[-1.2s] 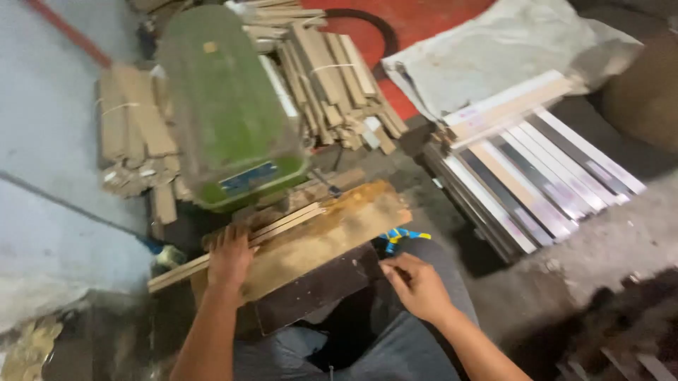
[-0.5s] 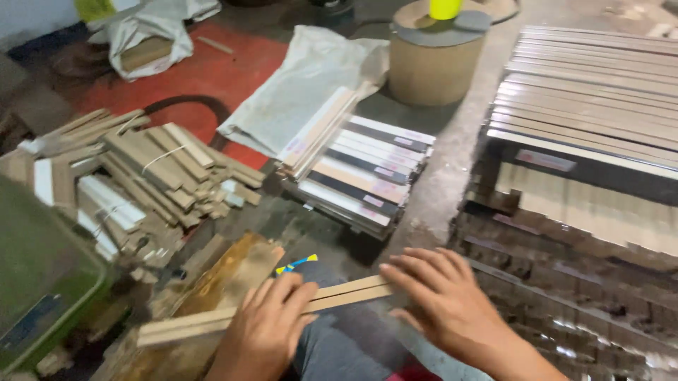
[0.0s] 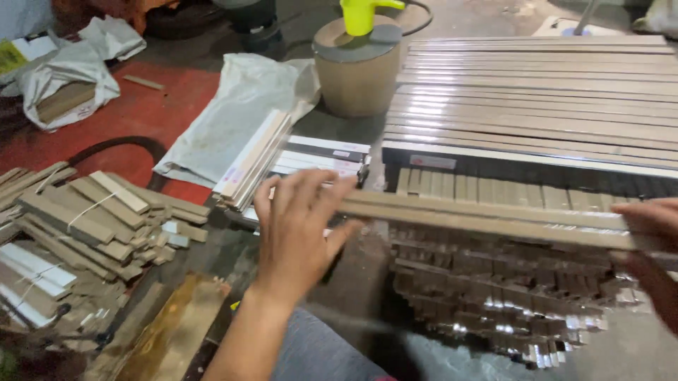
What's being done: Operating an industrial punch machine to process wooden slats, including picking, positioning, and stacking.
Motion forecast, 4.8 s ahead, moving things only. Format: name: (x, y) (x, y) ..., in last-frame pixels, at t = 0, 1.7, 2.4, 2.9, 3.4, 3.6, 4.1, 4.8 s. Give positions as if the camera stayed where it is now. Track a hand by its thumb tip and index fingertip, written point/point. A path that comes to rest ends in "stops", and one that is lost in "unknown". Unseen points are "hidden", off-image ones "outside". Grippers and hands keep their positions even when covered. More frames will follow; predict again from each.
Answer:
bunch of long tan slats: (482, 220) (506, 179) hidden hidden hidden hidden hidden hidden
stack of pale slats with pink label: (262, 161) (262, 161) (262, 161) (254, 154) (262, 160) (272, 175) (277, 171) (270, 172)
left hand: (365, 224)/(357, 184) (335, 209)/(327, 187) (268, 284)/(266, 271) (246, 267)/(244, 259) (238, 268)/(240, 260) (239, 274)/(241, 265) (231, 346)/(228, 333) outside
right hand: (616, 250)/(617, 210) (547, 309)/(528, 292) (253, 209)/(257, 221) (220, 195)/(237, 207) (243, 203)/(255, 206) (264, 220)/(265, 225) (258, 213)/(283, 204) (262, 225)/(270, 219)

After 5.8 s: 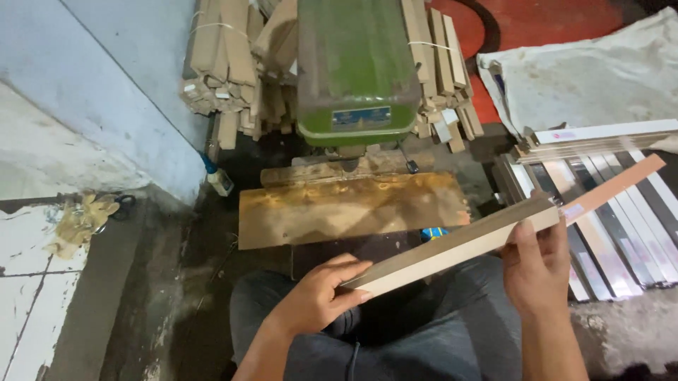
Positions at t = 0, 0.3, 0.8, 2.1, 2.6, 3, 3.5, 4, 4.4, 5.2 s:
stack of pale slats with pink label: (450, 249) (421, 243) (363, 193) (354, 176) stops
left hand: (368, 292)/(374, 264) (333, 282)/(335, 260) (284, 206)/(268, 211) (272, 190)/(272, 196) (273, 190)/(268, 194) (274, 190)/(269, 195) (275, 192)/(268, 192) (273, 192)/(265, 191) (272, 192)/(264, 189) (308, 191)/(293, 179)
right hand: (529, 224)/(534, 199) (508, 211)/(514, 215) (450, 183)/(452, 181) (440, 179)/(439, 176) (442, 178)/(440, 175) (440, 177)/(439, 176) (442, 176)/(440, 175) (440, 179)/(439, 177) (440, 180)/(440, 177) (443, 176)/(444, 171)

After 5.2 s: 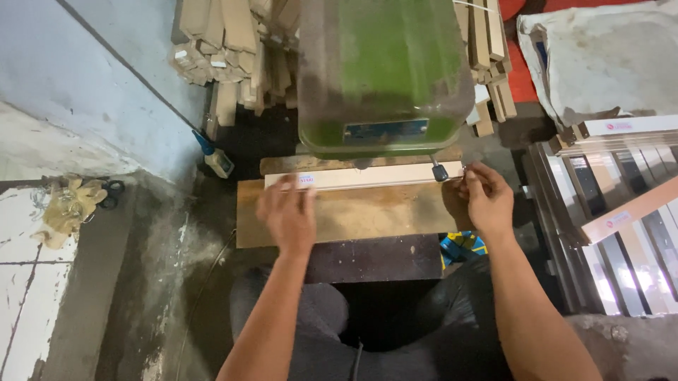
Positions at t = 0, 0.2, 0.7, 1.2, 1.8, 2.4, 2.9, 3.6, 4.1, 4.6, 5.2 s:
machine feed lever with black knobs: (440, 171) (440, 171) hidden hidden (472, 132) (456, 152) (455, 157) (464, 124) (449, 168) stops
left hand: (313, 188)/(296, 172) (352, 190)/(348, 173) (354, 185)/(351, 173) (353, 185)/(350, 173) (351, 187)/(348, 176) (351, 187)/(348, 178) (353, 188)/(347, 178) (346, 187)/(348, 179) (337, 195)/(350, 176) (352, 188)/(347, 176) (271, 186)/(267, 188)
right hand: (471, 176)/(471, 170) (464, 169)/(457, 168) (425, 142)/(421, 162) (445, 55)/(434, 57) (472, 153)/(467, 121) (462, 180)/(455, 157) (457, 174)/(453, 158) (481, 77)/(475, 76) (456, 83)/(447, 63) (462, 164)/(442, 176) (456, 176)/(460, 175)

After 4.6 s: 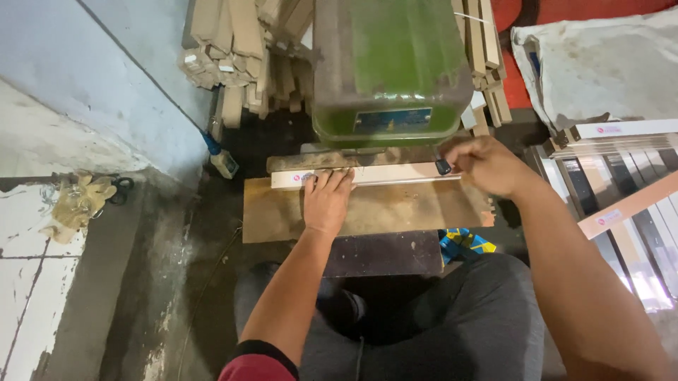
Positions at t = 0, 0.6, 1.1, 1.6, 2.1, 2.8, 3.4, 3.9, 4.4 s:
stack of pale slats with pink label: (367, 175) (368, 174) (405, 176) stops
machine feed lever with black knobs: (443, 166) (445, 166) (445, 166) (445, 166) (445, 166) (440, 166) (438, 163) (433, 165) (456, 145)
left hand: (355, 184)/(350, 172) (276, 181)/(272, 185) (309, 185)/(311, 182) (315, 184)/(312, 178) (320, 191)/(310, 178) (347, 191)/(337, 170) (351, 182)/(349, 173) stops
right hand: (460, 157)/(442, 169) (455, 173)/(458, 172) (499, 172)/(495, 177) (499, 171)/(498, 172) (492, 171)/(504, 169) (443, 167)/(440, 180) (419, 119)/(416, 122) (463, 69)/(461, 38) (457, 166)/(458, 140)

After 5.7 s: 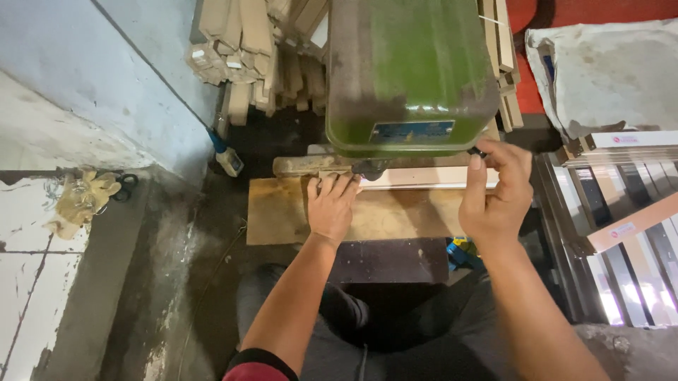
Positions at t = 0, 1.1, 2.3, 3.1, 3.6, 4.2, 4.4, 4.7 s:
stack of pale slats with pink label: (415, 178) (414, 181) (458, 182) (457, 177) stops
machine feed lever with black knobs: (478, 151) (459, 156) (449, 176) (449, 176) (449, 176) (451, 175) (439, 168) (446, 178)
right hand: (478, 159)/(476, 146) (451, 137)/(446, 138) (557, 185)/(547, 193) (548, 179)/(555, 178) (507, 167)/(515, 157) (413, 99)/(410, 116) (424, 58)/(418, 65) (489, 66)/(480, 49)

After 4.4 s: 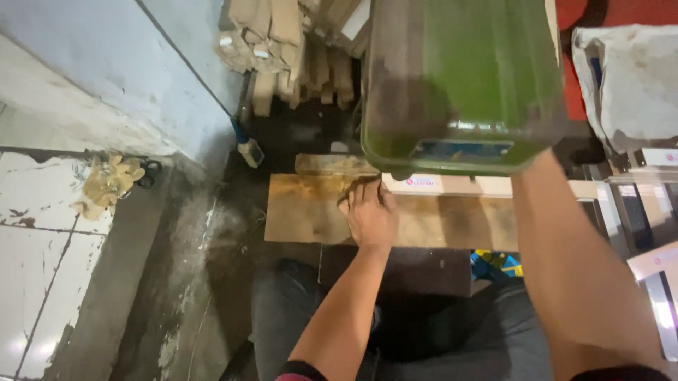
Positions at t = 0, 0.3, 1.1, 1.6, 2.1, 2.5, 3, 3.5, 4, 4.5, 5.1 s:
stack of pale slats with pink label: (489, 186) (488, 189) (488, 191) (491, 192) (492, 189) (496, 191) (491, 189) (477, 192) (353, 189) stops
machine feed lever with black knobs: (474, 179) (483, 193) (517, 177) (519, 174) (473, 186) (500, 190) (483, 186) stops
left hand: (382, 186)/(380, 184) (382, 187)/(380, 183) (382, 187)/(380, 184) (384, 184)/(382, 191) (383, 187)/(383, 193) (383, 187)/(384, 192) (383, 187)/(380, 192) (369, 192)/(368, 188) (249, 194)/(249, 193) (253, 179)/(254, 180) (355, 192)/(350, 180)
right hand: (470, 59)/(462, 66) (549, 74)/(539, 54) (522, 199)/(520, 174) (519, 191)/(524, 172) (555, 131)/(559, 109) (548, 66)/(544, 72) (520, 180)/(496, 179) (584, 204)/(585, 203) (456, 191)/(456, 190) (458, 189)/(455, 188) (500, 188)/(492, 194)

